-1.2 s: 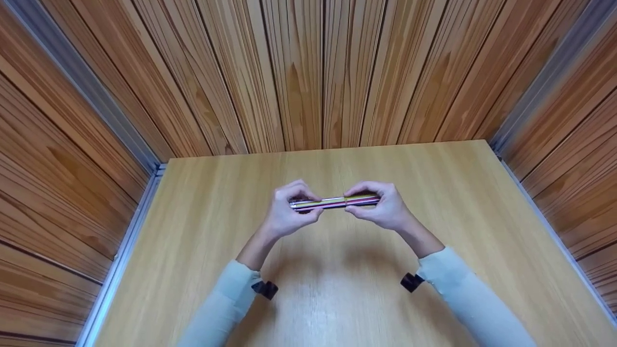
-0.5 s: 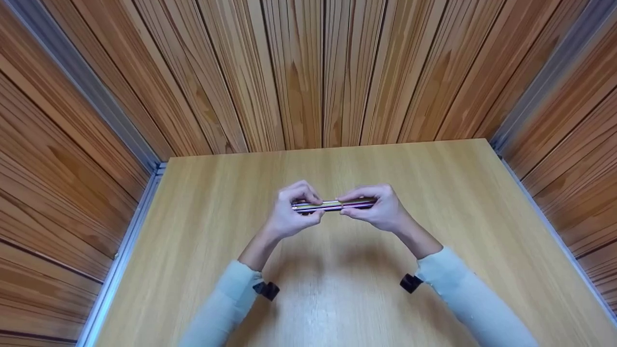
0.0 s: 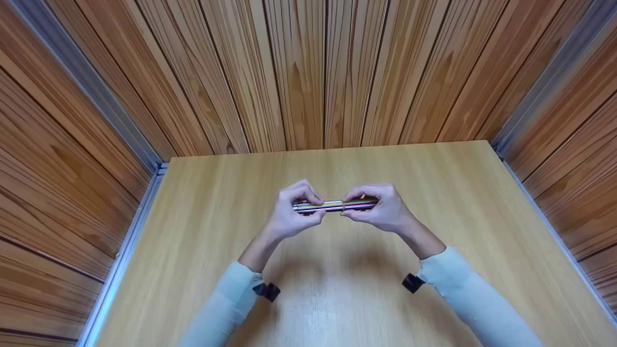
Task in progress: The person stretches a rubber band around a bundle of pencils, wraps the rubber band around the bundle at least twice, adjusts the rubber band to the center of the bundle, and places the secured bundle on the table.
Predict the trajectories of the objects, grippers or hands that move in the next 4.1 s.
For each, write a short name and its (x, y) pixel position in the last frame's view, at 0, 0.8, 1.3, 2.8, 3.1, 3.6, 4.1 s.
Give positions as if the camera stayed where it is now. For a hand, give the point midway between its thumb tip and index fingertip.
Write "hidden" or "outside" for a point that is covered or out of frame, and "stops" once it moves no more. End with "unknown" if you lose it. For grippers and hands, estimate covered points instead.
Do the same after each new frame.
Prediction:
bundle of colored pencils: (335, 205) (335, 205) (333, 205) (331, 189) (329, 197) (328, 211) (329, 216)
thin rubber band: (343, 205) (341, 205) (338, 204) (334, 188) (332, 197) (332, 210) (332, 216)
left hand: (327, 209) (328, 208) (327, 209) (313, 192) (311, 200) (308, 214) (309, 219)
right hand: (348, 208) (346, 206) (344, 208) (350, 190) (349, 197) (350, 211) (351, 217)

